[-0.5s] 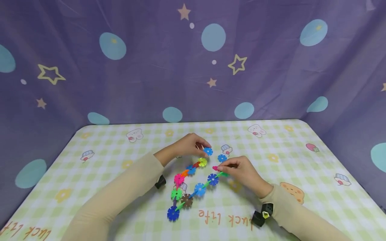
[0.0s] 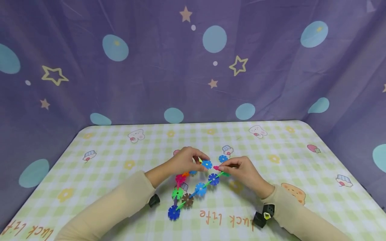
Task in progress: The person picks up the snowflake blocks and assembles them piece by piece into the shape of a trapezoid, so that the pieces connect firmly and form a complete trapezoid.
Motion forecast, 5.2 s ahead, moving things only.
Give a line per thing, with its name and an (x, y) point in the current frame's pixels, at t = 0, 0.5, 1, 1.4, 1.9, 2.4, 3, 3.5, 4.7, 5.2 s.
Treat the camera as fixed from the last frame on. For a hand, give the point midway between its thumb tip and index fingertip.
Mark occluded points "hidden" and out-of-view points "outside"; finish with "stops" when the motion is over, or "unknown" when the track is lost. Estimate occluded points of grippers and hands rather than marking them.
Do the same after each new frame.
light blue snowflake block: (207, 165) (208, 165) (208, 164) (209, 164) (210, 165) (211, 164) (213, 166) (212, 166) (214, 170) (216, 170)
left hand: (204, 166) (206, 166) (206, 165) (207, 166) (209, 166) (209, 165) (212, 167) (209, 166) (211, 152) (220, 158)

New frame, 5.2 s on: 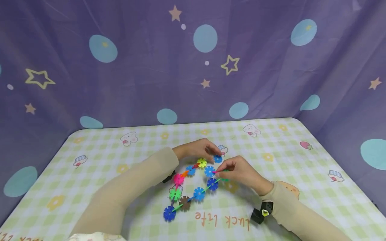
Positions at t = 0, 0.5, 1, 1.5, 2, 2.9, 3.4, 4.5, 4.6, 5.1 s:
blue snowflake block: (218, 159) (218, 158) (210, 154) (201, 154) (198, 162) (201, 165) (203, 165) (206, 163) stops
left hand: (214, 159) (215, 158) (208, 154) (198, 154) (193, 164) (196, 166) (199, 165) (203, 164) stops
right hand: (212, 175) (213, 174) (213, 173) (212, 173) (211, 172) (211, 171) (211, 170) (210, 168) stops

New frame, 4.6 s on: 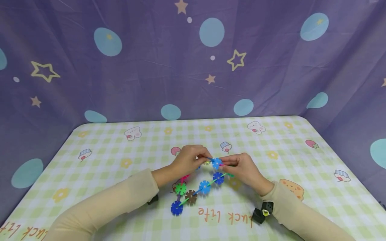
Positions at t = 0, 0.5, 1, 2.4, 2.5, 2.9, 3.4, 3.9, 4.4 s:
blue snowflake block: (210, 160) (210, 160) (210, 159) (212, 158) (212, 157) (212, 158) (215, 160) (220, 162) (220, 163)

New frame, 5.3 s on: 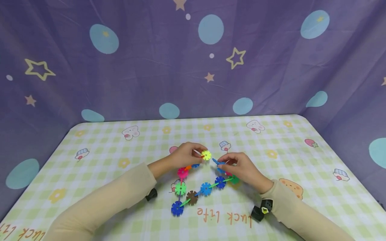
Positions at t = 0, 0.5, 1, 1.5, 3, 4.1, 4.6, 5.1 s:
multicolored snowflake block assembly: (206, 189) (205, 190) (204, 193) (205, 193) (207, 195) (207, 192) (207, 180) (211, 169)
light blue snowflake block: (221, 170) (221, 170) (221, 172) (221, 173) (222, 175) (223, 172) (226, 164) (230, 156)
blue snowflake block: (217, 161) (216, 161) (217, 164) (217, 164) (217, 166) (218, 163) (221, 156) (227, 148)
left hand: (202, 156) (202, 157) (204, 159) (204, 159) (206, 163) (207, 160) (186, 152) (181, 161)
right hand: (213, 165) (213, 164) (212, 166) (213, 166) (213, 169) (214, 166) (218, 159) (224, 150)

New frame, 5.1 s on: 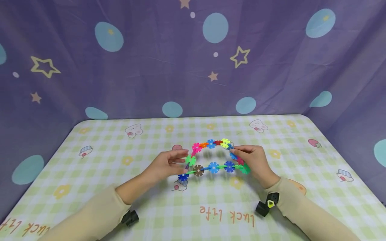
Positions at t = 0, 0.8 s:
multicolored snowflake block assembly: (213, 167) (209, 154)
light blue snowflake block: (233, 155) (230, 144)
blue snowflake block: (230, 147) (228, 138)
left hand: (184, 160) (179, 151)

